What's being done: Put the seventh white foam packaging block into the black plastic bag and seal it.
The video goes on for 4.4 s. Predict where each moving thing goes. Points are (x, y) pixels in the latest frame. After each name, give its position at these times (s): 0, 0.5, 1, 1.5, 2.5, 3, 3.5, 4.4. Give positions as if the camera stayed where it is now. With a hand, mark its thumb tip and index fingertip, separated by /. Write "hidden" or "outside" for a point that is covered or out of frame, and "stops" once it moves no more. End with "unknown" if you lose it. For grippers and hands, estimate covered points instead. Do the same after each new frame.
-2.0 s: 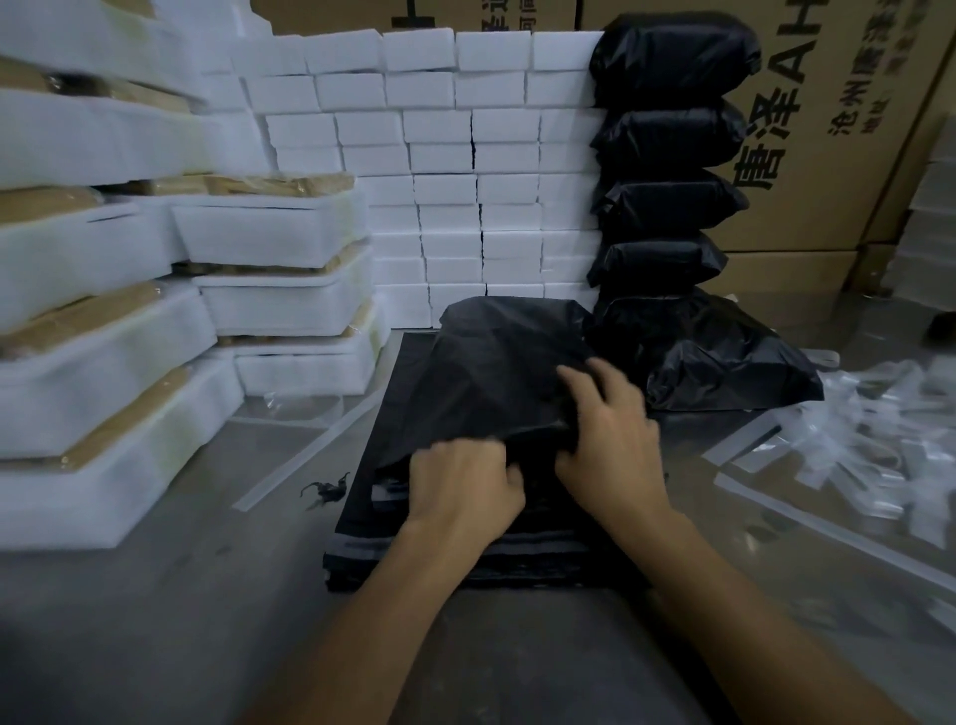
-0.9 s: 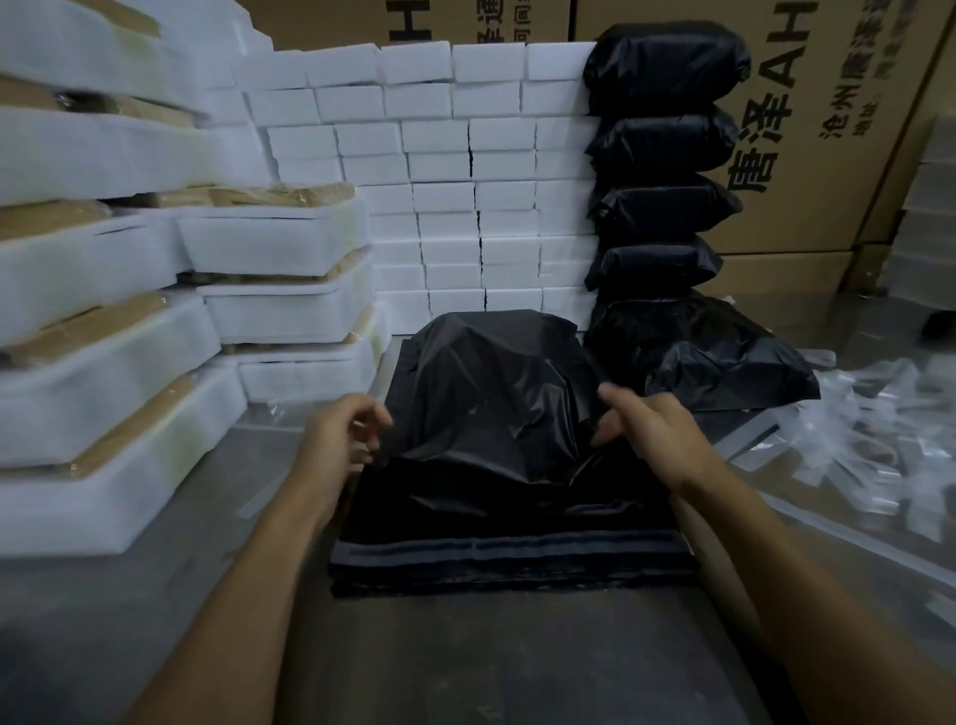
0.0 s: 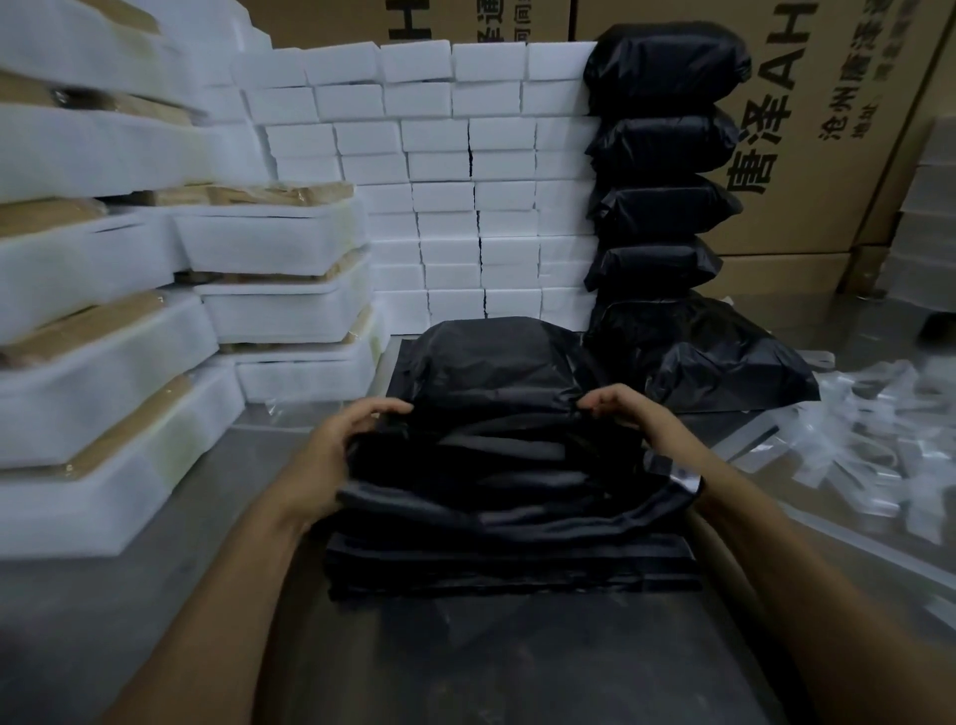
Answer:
filled black plastic mailer bag: (500, 419) (494, 430) (512, 431) (506, 432) (497, 433) (511, 446) (514, 438) (486, 438)
left hand: (391, 451)/(413, 419) (401, 478)/(413, 473) (431, 492)/(453, 460) (416, 467)/(436, 461) (392, 395)/(401, 374) (384, 380)/(385, 412) (370, 390)/(370, 389) (371, 458)/(396, 403)
right hand: (606, 423)/(582, 412) (590, 467)/(574, 463) (580, 441)/(588, 462) (551, 451)/(541, 439) (618, 370)/(612, 399) (641, 364)/(618, 381) (658, 371)/(655, 392) (470, 413)/(474, 409)

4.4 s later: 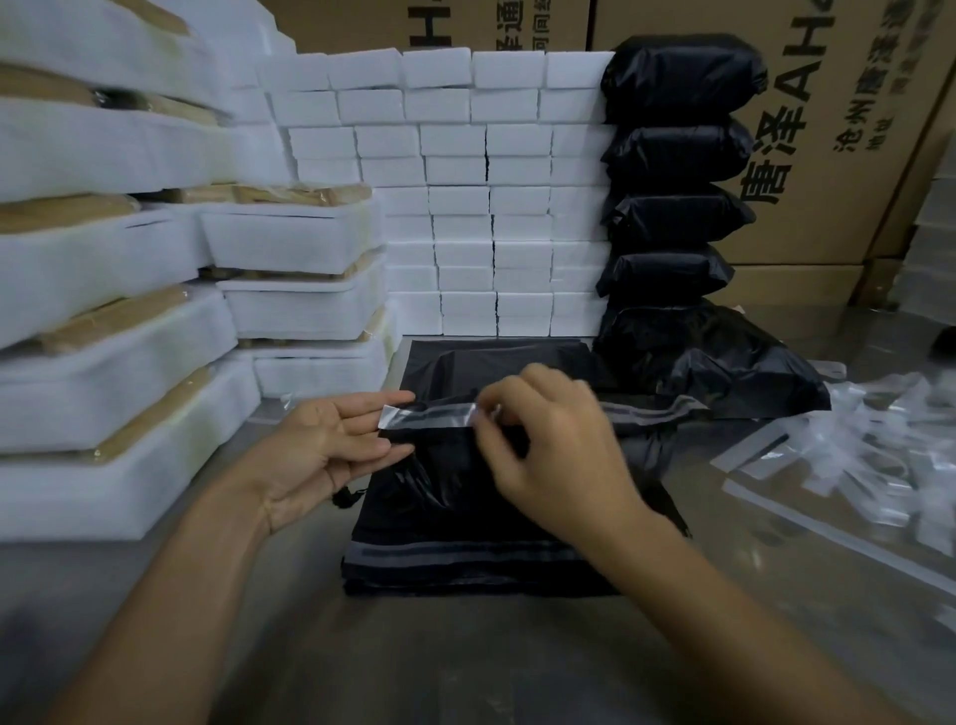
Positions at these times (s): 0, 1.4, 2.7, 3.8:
filled black plastic mailer bag: (500, 437) (546, 439) (517, 433) (539, 439)
translucent adhesive backing strip: (597, 411) (560, 417) (597, 389) (716, 398)
left hand: (387, 453)/(412, 400) (389, 425)/(392, 393) (406, 431)/(416, 389) (404, 436)/(414, 392)
right hand: (486, 411)/(490, 407) (376, 410)/(394, 403) (610, 396)/(597, 367) (721, 420)/(704, 398)

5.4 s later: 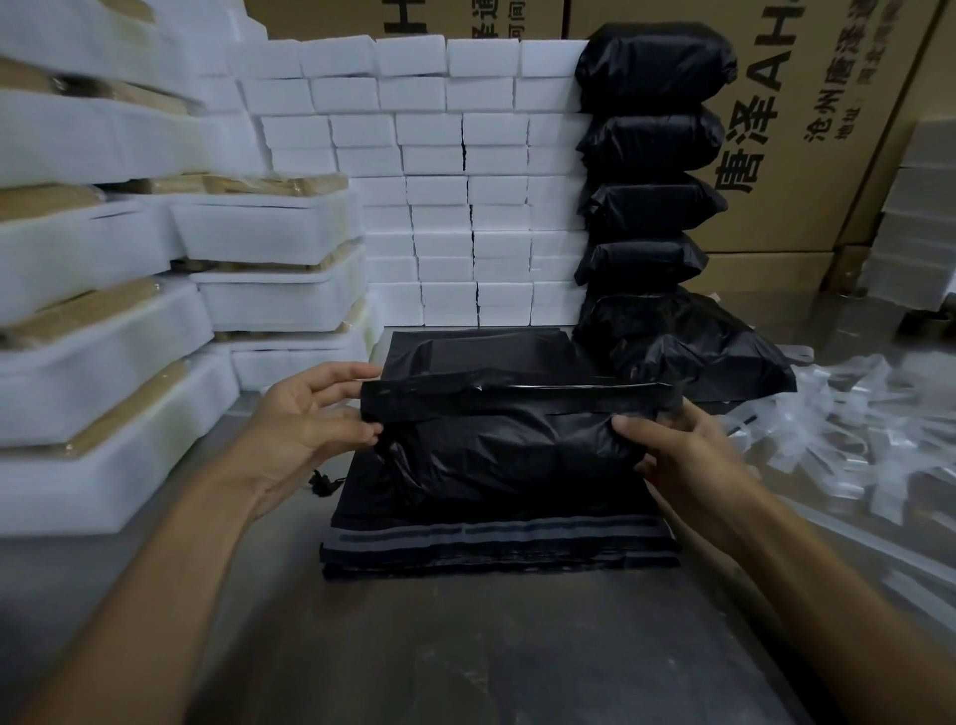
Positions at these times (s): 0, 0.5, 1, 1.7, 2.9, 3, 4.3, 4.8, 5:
filled black plastic mailer bag: (511, 423) (512, 426) (525, 467) (528, 456) (510, 457) (508, 450) (506, 461) (512, 394) (516, 387)
left hand: (376, 439)/(381, 376) (419, 409)/(423, 406) (404, 389)/(430, 390) (403, 364)/(428, 397) (448, 400)/(460, 387) (507, 421)/(516, 396) (480, 431)/(438, 427) (498, 418)/(493, 412) (505, 414)/(505, 411)
right hand: (614, 426)/(608, 395) (603, 407)/(597, 393) (647, 378)/(627, 383) (649, 382)/(625, 399) (556, 410)/(558, 371) (511, 432)/(488, 409) (561, 436)/(549, 440) (602, 391)/(567, 391) (590, 380)/(552, 373)

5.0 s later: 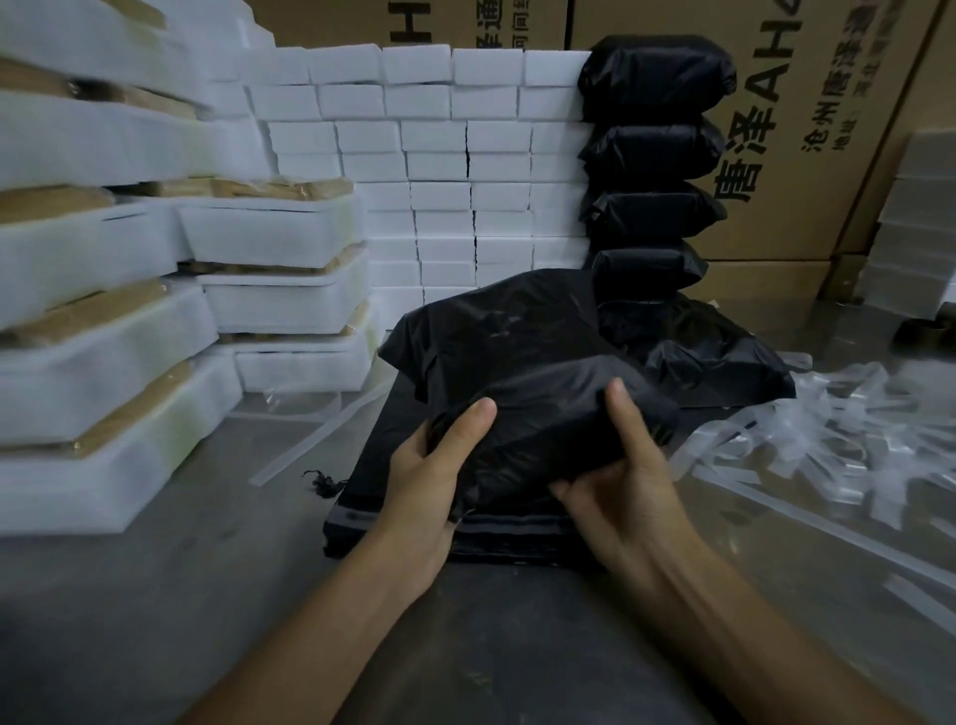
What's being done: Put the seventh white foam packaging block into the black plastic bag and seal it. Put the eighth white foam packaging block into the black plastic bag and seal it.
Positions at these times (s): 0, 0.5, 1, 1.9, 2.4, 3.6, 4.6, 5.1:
filled black plastic mailer bag: (523, 389) (671, 318) (686, 298) (683, 285) (690, 289) stops
white foam block with wooden frame: (272, 224) (272, 224) (272, 224) (272, 224) (272, 224) (346, 285) (625, 367) (560, 479)
black plastic mailer bag: hidden (502, 429) (502, 429) (502, 429) (502, 429) (502, 429) (498, 428) (495, 352)
left hand: (511, 416)/(509, 414) (481, 463)/(453, 432) (476, 458)/(452, 429) (472, 455)/(451, 429) (456, 458)/(436, 432) (391, 315)/(383, 313) (433, 452)/(446, 436) (442, 394)/(468, 339)
right hand: (594, 383)/(556, 376) (741, 309)/(700, 306) (759, 280)/(723, 317) (612, 348)/(658, 318) (554, 439)/(569, 430) (563, 376)/(568, 380) (732, 368)/(652, 378) (649, 410)/(586, 409)

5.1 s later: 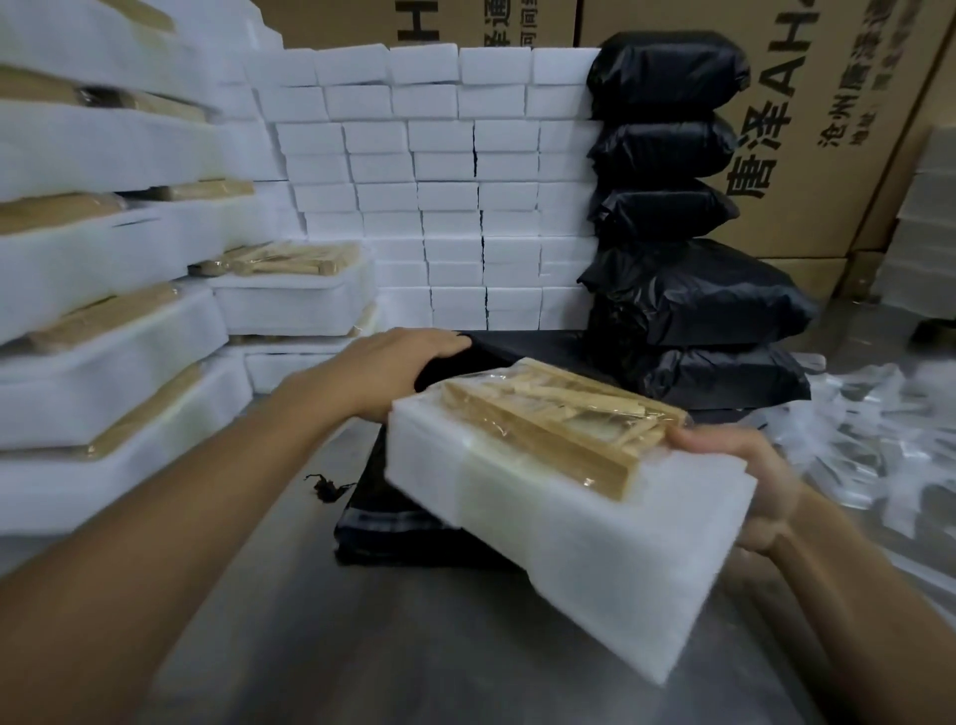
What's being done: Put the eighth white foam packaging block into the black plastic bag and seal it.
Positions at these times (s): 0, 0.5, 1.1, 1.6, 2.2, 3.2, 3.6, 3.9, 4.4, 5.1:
white foam block with wooden frame: (565, 486) (566, 466) (549, 464) (540, 465) (537, 467) (532, 473) (519, 455) (519, 453) (507, 442) (500, 440)
black plastic mailer bag: (500, 356) (494, 352) (480, 356) (483, 360) (483, 358) (499, 376) (496, 369) (497, 369) (499, 380) (501, 384)
left hand: (448, 398)/(474, 342) (420, 425)/(475, 322) (415, 450)/(440, 417) (436, 456)/(424, 435) (441, 481)/(439, 390) (479, 568)/(459, 453) (481, 516)/(447, 461) (485, 513)/(452, 450) (471, 476)/(417, 489) (457, 449)/(417, 423)
right hand: (655, 416)/(591, 415) (639, 458)/(601, 458) (583, 440)/(583, 432) (583, 397)/(553, 416) (591, 393)/(583, 425) (610, 577)/(555, 463) (571, 515)/(563, 454) (543, 509)/(549, 433) (542, 475)/(560, 452) (600, 370)/(596, 370)

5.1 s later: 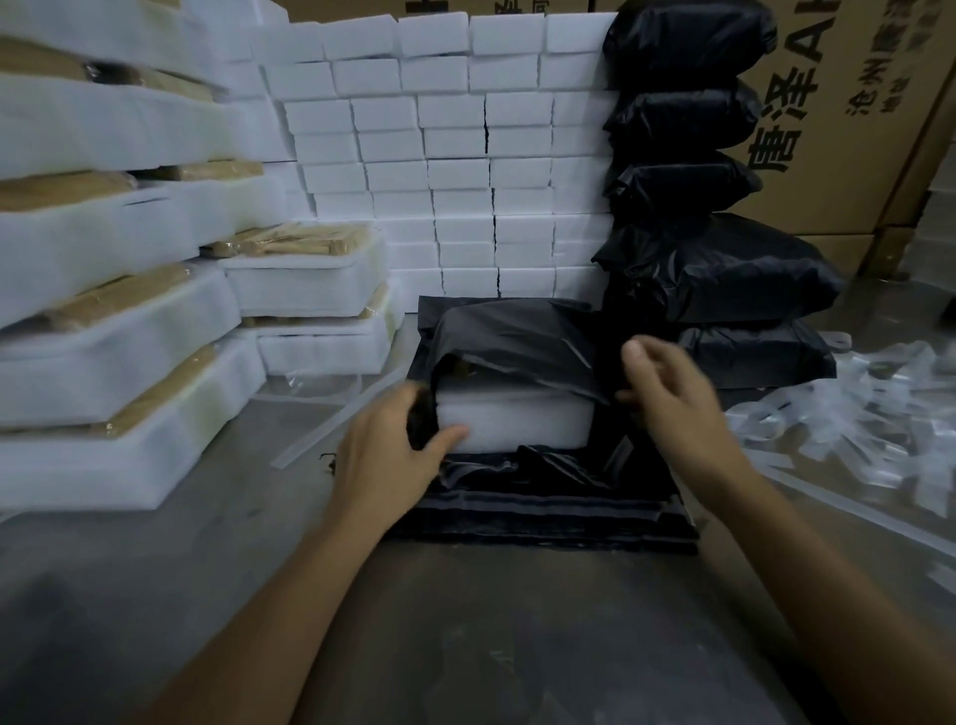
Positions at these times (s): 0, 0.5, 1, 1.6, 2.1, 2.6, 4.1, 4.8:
white foam block with wooden frame: (515, 417) (515, 430) (515, 442) hidden hidden hidden hidden hidden
black plastic mailer bag: (515, 362) (521, 400) (516, 395) (511, 399) (502, 390) (496, 392) (510, 410) (507, 427)
left hand: (472, 427)/(431, 401) (399, 476)/(401, 477) (497, 417)/(456, 425) (495, 448)/(432, 426) (495, 450)/(445, 449) (497, 451)/(446, 425) (396, 468)/(386, 471) (439, 418)/(409, 444)
right hand: (619, 344)/(613, 347) (629, 474)/(648, 472) (542, 397)/(576, 414) (526, 422)/(559, 329) (521, 426)/(524, 336) (507, 398)/(501, 313) (592, 430)/(608, 452) (567, 395)/(571, 391)

